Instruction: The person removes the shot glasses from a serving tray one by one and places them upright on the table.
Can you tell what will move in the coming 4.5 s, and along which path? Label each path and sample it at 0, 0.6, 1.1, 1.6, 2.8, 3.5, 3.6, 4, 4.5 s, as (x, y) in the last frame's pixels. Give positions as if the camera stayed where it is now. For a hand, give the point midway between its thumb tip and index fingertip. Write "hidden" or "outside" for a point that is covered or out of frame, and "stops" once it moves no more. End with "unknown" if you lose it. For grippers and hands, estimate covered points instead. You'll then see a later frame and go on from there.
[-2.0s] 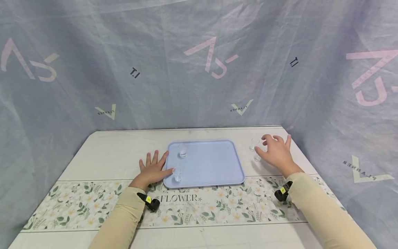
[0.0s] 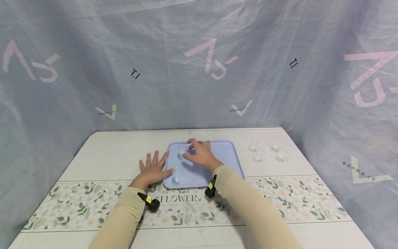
clear shot glass: (182, 151) (182, 151) (183, 151) (196, 151) (247, 155) (272, 159) (275, 160) (283, 163) (286, 164)
right hand: (185, 148) (182, 149) (183, 150) (195, 149) (247, 152) (273, 157) (276, 158) (286, 161) (290, 162)

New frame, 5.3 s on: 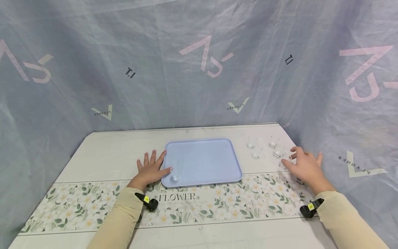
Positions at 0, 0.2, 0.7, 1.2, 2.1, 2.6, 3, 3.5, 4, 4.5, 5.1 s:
clear shot glass: (175, 174) (175, 174) (175, 174) (175, 174) (175, 174) (175, 174) (175, 173) (176, 173) (192, 166) (216, 161) (241, 160)
right hand: (288, 155) (285, 150) (257, 144) (222, 147) (184, 164) (176, 171) (175, 172) (175, 172) (192, 166) (215, 159) (241, 156)

